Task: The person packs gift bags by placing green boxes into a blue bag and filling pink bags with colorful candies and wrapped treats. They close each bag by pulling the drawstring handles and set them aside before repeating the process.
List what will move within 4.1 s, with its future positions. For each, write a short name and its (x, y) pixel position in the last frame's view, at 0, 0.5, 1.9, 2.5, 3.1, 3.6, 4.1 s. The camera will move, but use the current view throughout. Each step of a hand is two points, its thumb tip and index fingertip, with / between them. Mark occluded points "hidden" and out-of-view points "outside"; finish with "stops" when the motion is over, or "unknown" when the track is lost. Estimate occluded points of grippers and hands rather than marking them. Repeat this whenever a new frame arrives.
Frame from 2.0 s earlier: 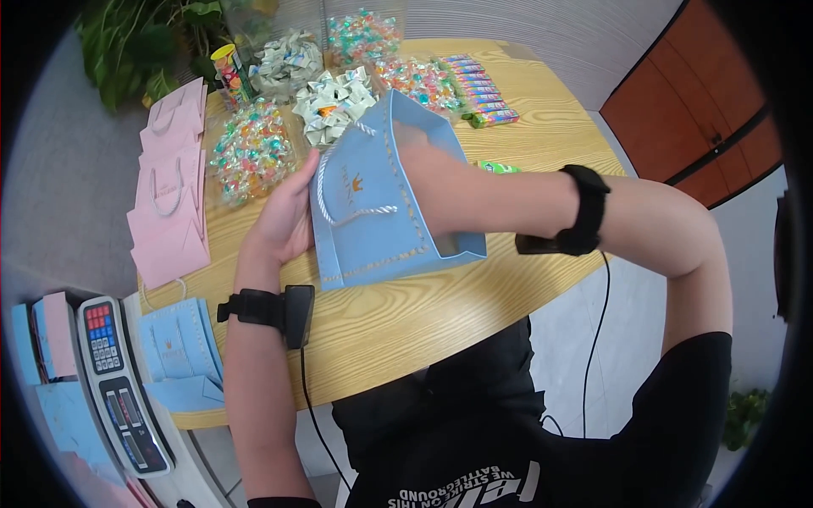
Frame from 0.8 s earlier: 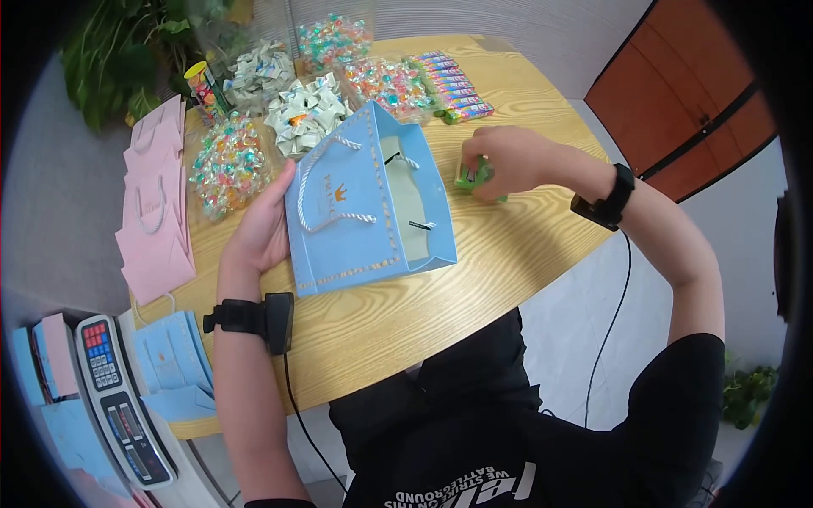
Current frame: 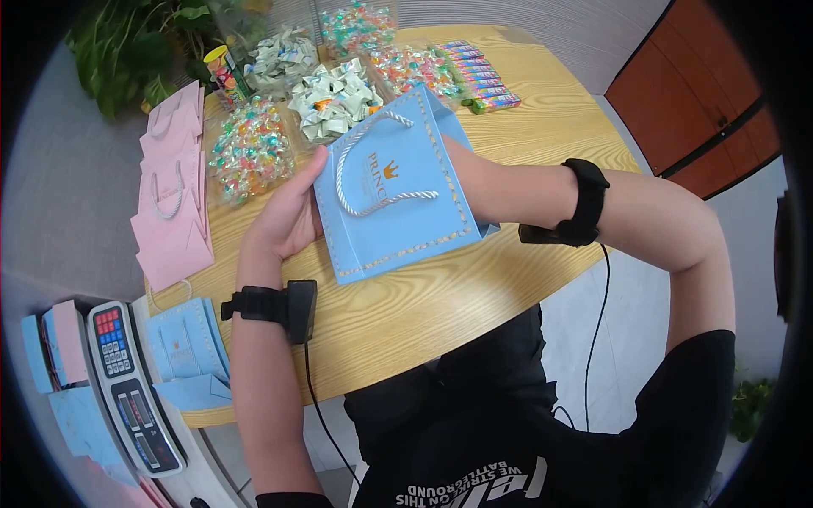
blue paper gift bag: (398, 190) (396, 194) (381, 178) (370, 172) (378, 167) (398, 162) (495, 132)
green gum box: (444, 181) (398, 190) (406, 164) hidden hidden hidden hidden
left hand: (321, 146)/(357, 153) (316, 152)/(355, 154) (302, 175)/(332, 130) (321, 203)/(333, 77) (321, 190)/(327, 98) (366, 157)/(370, 56) (417, 174)/(409, 82)
right hand: (381, 190)/(363, 178) (435, 105)/(432, 86) (466, 165)/(391, 71) (435, 153)/(415, 116) (387, 118)/(376, 89) (403, 37)/(403, 29) (547, 10)/outside

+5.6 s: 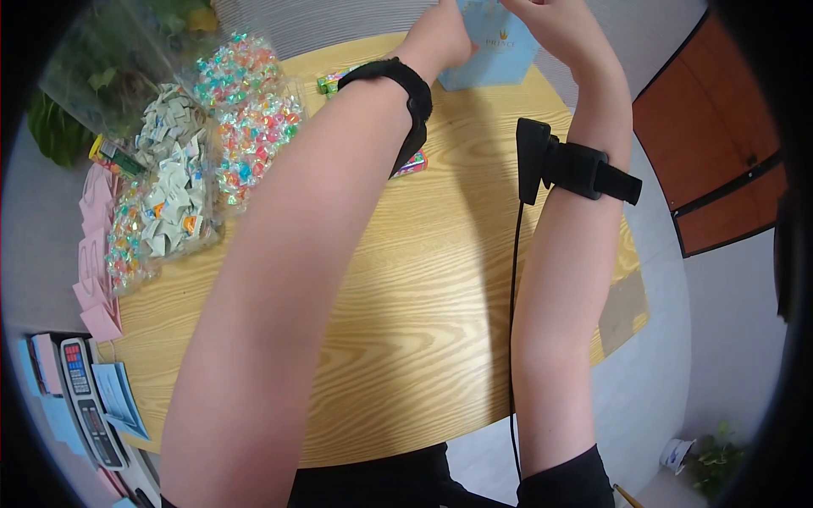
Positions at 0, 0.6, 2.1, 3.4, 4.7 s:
blue paper gift bag: (492, 46) (488, 39) (463, 25) stops
pink paper gift bag: (94, 254) (94, 254) (94, 254) (53, 230) (86, 146)
left hand: (471, 41)/outside (474, 49)/outside (189, 365)/(176, 345) (30, 300)/(22, 279) (15, 215)/(35, 169)
right hand: outside (528, 24)/outside (215, 353)/(199, 333) (128, 340)/(130, 298) (42, 221)/(64, 177)

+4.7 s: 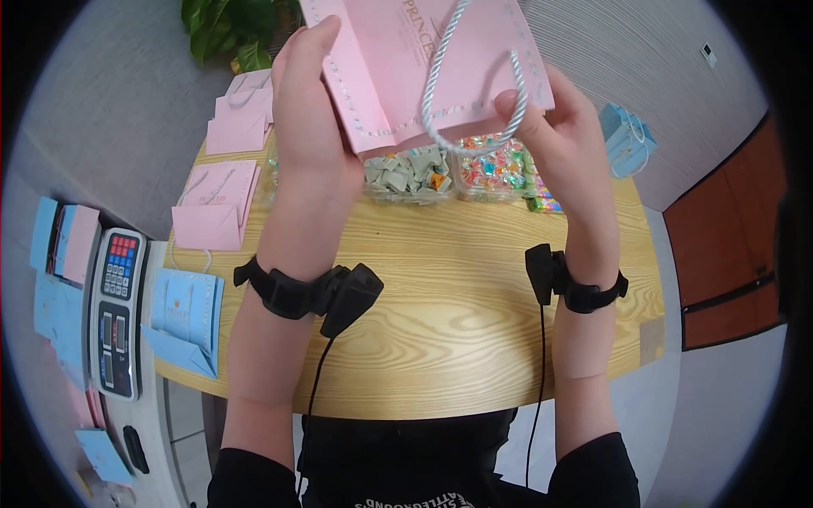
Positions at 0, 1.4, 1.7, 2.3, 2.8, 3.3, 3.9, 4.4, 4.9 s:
pink paper gift bag: (429, 63) (515, 164) (489, 137) (365, 294) (406, 263) (426, 264) (424, 256) stops
handful of colorful wrapped candies: hidden hidden hidden hidden hidden hidden (489, 137) (501, 127) (491, 184)
left hand: (324, 27)/(353, 19) (448, 80)/(475, 79) (389, 53)/(432, 61) (314, 194)/(352, 202) (344, 215)/(374, 221) (346, 229)/(372, 224) (345, 221)/(372, 215) (341, 219)/(371, 219) (339, 213)/(371, 214)
right hand: (496, 103)/(490, 89) (510, 168)/(507, 134) (528, 164)/(522, 128) (479, 165)/(483, 128) (472, 176)/(471, 147) (479, 171)/(472, 150) (486, 141)/(485, 127) (493, 128)/(491, 112) (499, 191)/(481, 173)

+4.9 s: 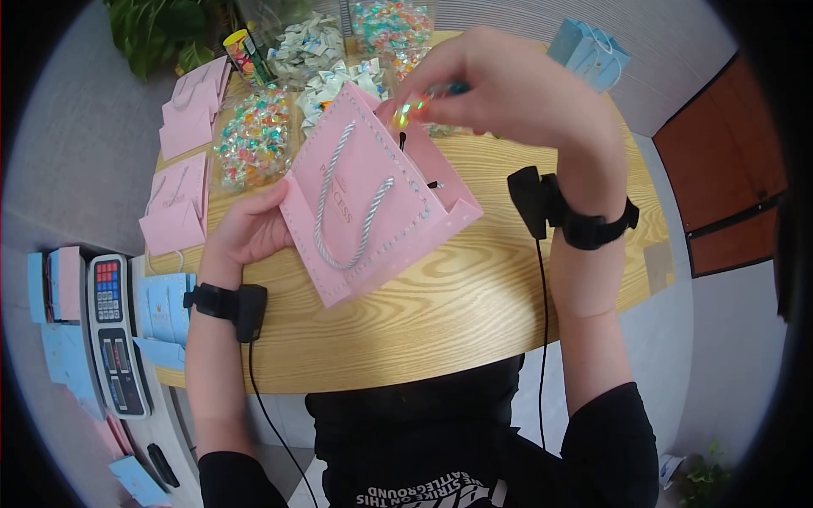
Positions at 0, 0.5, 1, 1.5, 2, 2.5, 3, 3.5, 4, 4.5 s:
pink paper gift bag: (375, 197) (367, 209) (379, 207) (377, 214) (365, 202) (365, 200) (364, 199) (367, 194) (361, 196) (372, 193)
handful of colorful wrapped candies: hidden hidden hidden hidden hidden (424, 89) (437, 58) (398, 83) hidden hidden
right hand: (429, 111)/(408, 97) (353, 227)/(340, 211) (419, 84)/(393, 67) (419, 114)/(413, 76) (424, 111)/(417, 85) (427, 97)/(418, 81) (433, 68)/(431, 54) (400, 93)/(389, 81) (355, 210)/(336, 201) (418, 35)/(417, 29)

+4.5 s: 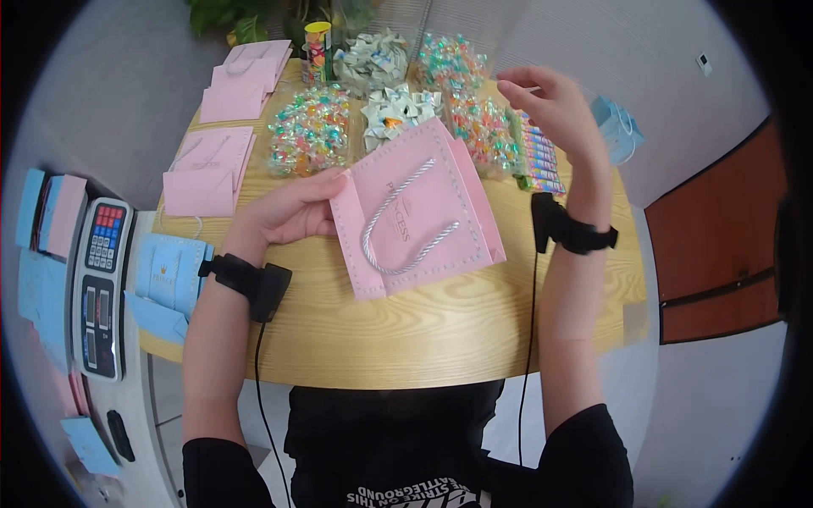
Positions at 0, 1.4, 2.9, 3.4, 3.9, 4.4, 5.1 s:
pink paper gift bag: (419, 213) (409, 215) (397, 217) (402, 213) stops
handful of colorful wrapped candies: hidden (476, 118) hidden (461, 202) hidden hidden hidden
handful of colorful wrapped candies: hidden hidden hidden hidden hidden (472, 139) (491, 123)
right hand: (500, 94)/(494, 85) (476, 128)/(471, 113) (442, 224)/(414, 203) (472, 190)/(442, 174) (485, 163)/(483, 125) (474, 158)/(467, 126) (493, 139)/(482, 128)

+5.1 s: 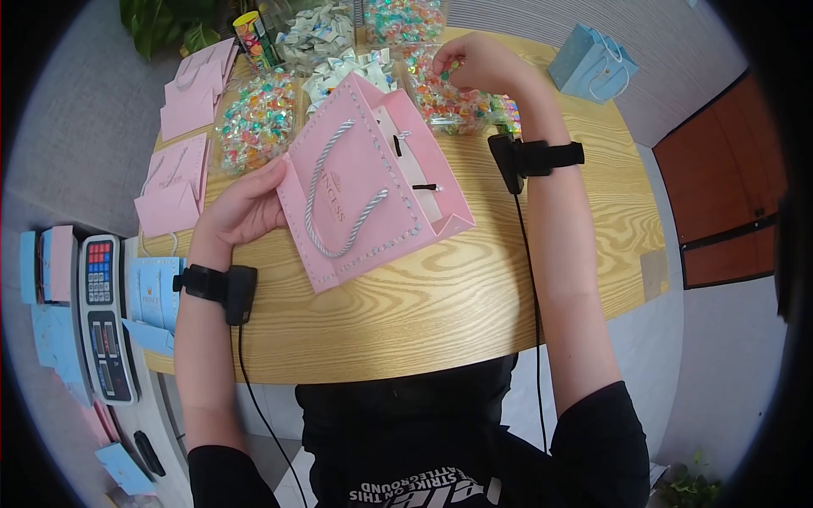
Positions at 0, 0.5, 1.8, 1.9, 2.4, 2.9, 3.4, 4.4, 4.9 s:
handful of colorful wrapped candies: (451, 67) (466, 43) hidden hidden hidden hidden hidden hidden hidden
handful of colorful wrapped candies: hidden hidden hidden hidden (434, 89) (446, 82) (434, 94) (440, 75) (448, 65)
right hand: (456, 83)/(442, 75) (469, 61)/(452, 50) (447, 100)/(445, 65) (430, 112)/(426, 73) (431, 110)/(431, 91) (448, 90)/(437, 82) (434, 108)/(430, 98) (439, 88)/(433, 81) (444, 79)/(437, 69)

